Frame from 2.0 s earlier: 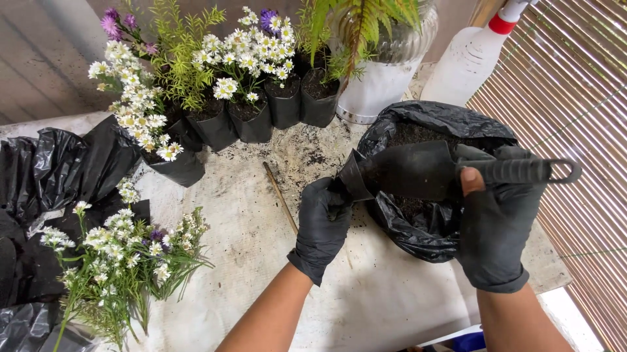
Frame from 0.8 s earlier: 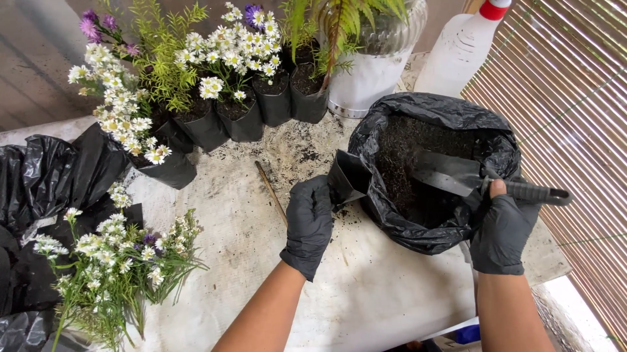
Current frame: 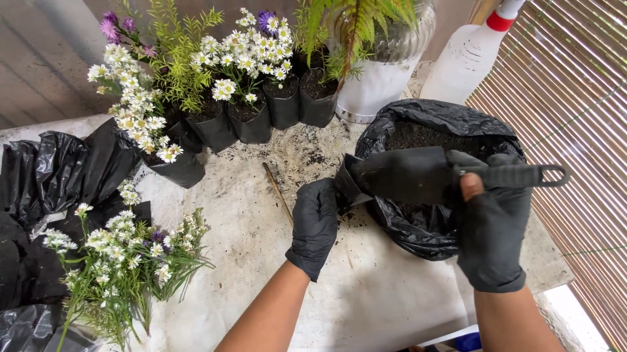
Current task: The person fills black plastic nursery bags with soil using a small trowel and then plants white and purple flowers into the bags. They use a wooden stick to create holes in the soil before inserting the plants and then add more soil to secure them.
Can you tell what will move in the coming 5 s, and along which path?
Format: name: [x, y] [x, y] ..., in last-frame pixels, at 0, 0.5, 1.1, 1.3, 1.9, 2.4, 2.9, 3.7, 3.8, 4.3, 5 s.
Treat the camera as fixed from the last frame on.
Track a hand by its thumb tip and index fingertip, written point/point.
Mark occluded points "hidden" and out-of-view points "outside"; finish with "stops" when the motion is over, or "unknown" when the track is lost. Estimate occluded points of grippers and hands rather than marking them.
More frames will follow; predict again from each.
black garden trowel: [453, 176] [516, 174] [484, 184] [488, 185] [462, 172] [513, 184] [479, 185] [464, 171] [450, 170] [501, 161] [486, 174]
right hand: [467, 179]/[490, 168] [527, 184]/[561, 183] [502, 184]/[511, 180] [508, 187]/[521, 183] [481, 172]/[500, 159] [530, 183]/[557, 177] [497, 184]/[503, 175] [483, 171]/[502, 158] [465, 174]/[487, 165] [508, 162]/[531, 160] [502, 173]/[521, 166]

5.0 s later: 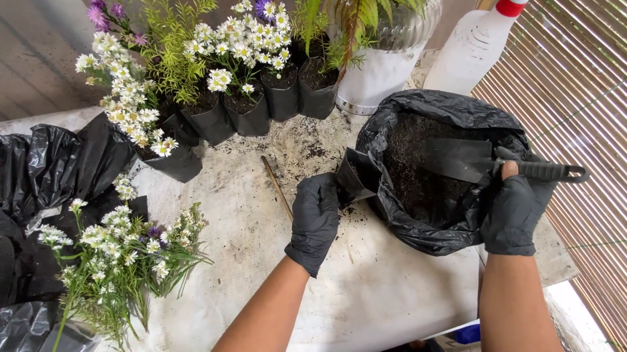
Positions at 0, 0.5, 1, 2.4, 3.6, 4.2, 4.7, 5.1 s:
black garden trowel: [493, 166] [495, 164] [482, 172] [497, 163] [510, 178] [407, 179] [502, 163] [485, 171]
left hand: [329, 188]/[333, 176] [329, 188]/[331, 176] [330, 187]/[332, 174] [328, 189]/[333, 175] [328, 188]/[328, 175] [330, 184]/[344, 184] [327, 189]/[331, 177] [326, 186]/[332, 178]
right hand: [509, 166]/[529, 159] [521, 165]/[521, 161] [498, 171]/[512, 164] [506, 178]/[552, 174] [533, 182]/[548, 179] [423, 183]/[438, 178] [512, 163]/[533, 165] [497, 170]/[514, 163]

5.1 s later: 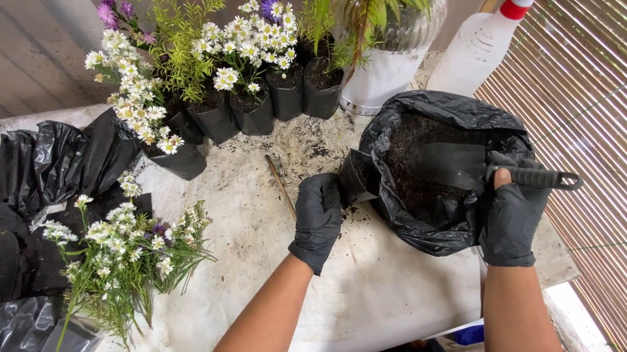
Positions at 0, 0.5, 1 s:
black garden trowel: [488, 171] [487, 171] [466, 167]
right hand: [500, 171]/[517, 163] [509, 173]/[509, 160] [487, 165]/[499, 153]

